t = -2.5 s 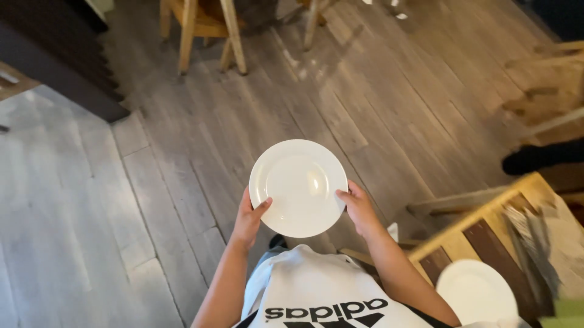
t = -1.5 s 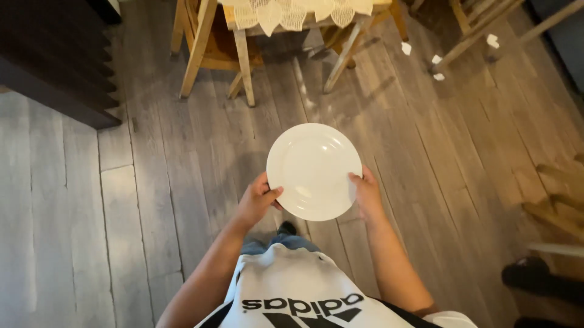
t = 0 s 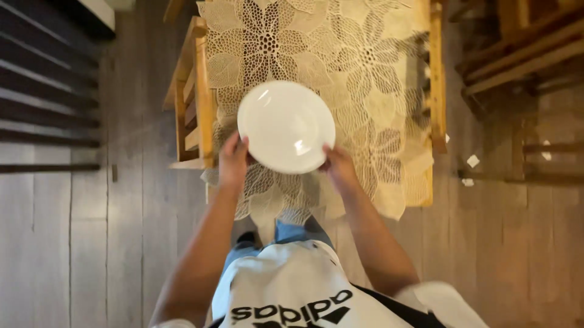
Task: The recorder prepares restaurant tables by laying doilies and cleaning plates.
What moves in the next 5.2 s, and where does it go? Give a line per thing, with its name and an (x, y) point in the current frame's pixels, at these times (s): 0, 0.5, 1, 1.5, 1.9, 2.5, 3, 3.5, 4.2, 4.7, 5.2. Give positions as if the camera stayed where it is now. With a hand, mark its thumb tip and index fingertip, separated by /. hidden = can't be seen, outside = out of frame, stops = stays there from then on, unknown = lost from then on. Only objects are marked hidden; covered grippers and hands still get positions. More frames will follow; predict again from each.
white round plate: (287, 127) (267, 33) (269, 34) (269, 34) (269, 34) hidden hidden hidden hidden hidden hidden
left hand: (245, 138)/(249, 129) (221, 65)/(223, 65) (300, 124)/(297, 114) (290, 273)/(323, 252) outside outside outside outside outside outside outside
right hand: (325, 146)/(319, 151) (295, 61)/(289, 70) (317, 115)/(314, 114) (326, 240)/(315, 204) outside outside outside outside outside outside outside

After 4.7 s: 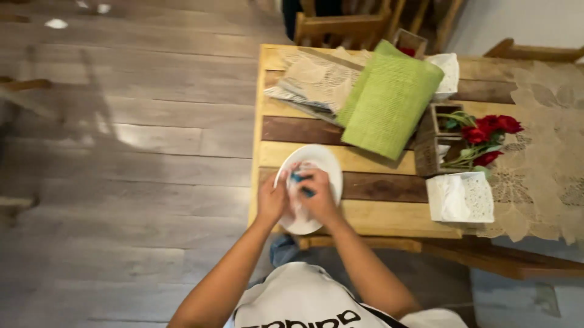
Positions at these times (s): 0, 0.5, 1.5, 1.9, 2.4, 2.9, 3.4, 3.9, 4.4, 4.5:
white round plate: (308, 188) outside (458, 241) (380, 210) (329, 183) (361, 196) (377, 201) (417, 196) (319, 183) (306, 204)
blue, orange and white cleaning cloth: (301, 180) (243, 327) (430, 269) (380, 248) (348, 225) (384, 193) (417, 165) (447, 139) (405, 199) (379, 189)
left hand: (284, 175)/(288, 173) outside/(236, 316) (397, 246)/(399, 234) (333, 219)/(341, 210) (275, 188)/(291, 179) (311, 175)/(316, 173) (335, 175)/(334, 176) (370, 172)/(363, 173) (286, 195)/(281, 196) (277, 220)/(275, 221)
right hand: (302, 193)/(304, 186) (251, 303)/(267, 282) (386, 254)/(409, 225) (354, 240)/(351, 216) (329, 218)/(327, 192) (347, 198)/(343, 172) (394, 196)/(369, 171) (433, 178)/(404, 164) (390, 184)/(367, 176) (363, 180)/(353, 169)

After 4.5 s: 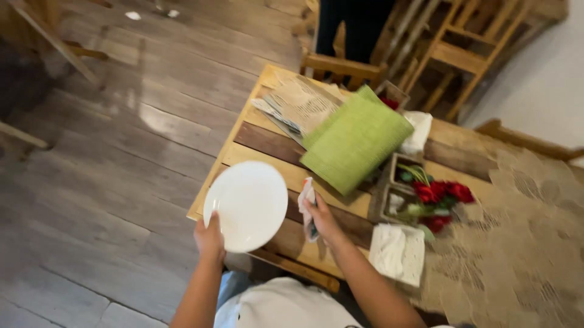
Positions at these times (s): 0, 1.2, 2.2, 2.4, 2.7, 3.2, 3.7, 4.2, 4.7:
white round plate: (245, 206) (32, 258) outside outside outside outside outside outside outside
blue, orange and white cleaning cloth: (308, 209) (250, 196) hidden hidden hidden hidden hidden hidden hidden
left hand: (215, 213)/(216, 215) (33, 286)/(28, 272) outside outside outside outside outside outside outside
right hand: (305, 201)/(304, 190) (125, 218)/(121, 208) (69, 71)/(71, 76) (37, 56)/(38, 62) (5, 26)/(11, 35) outside outside outside outside

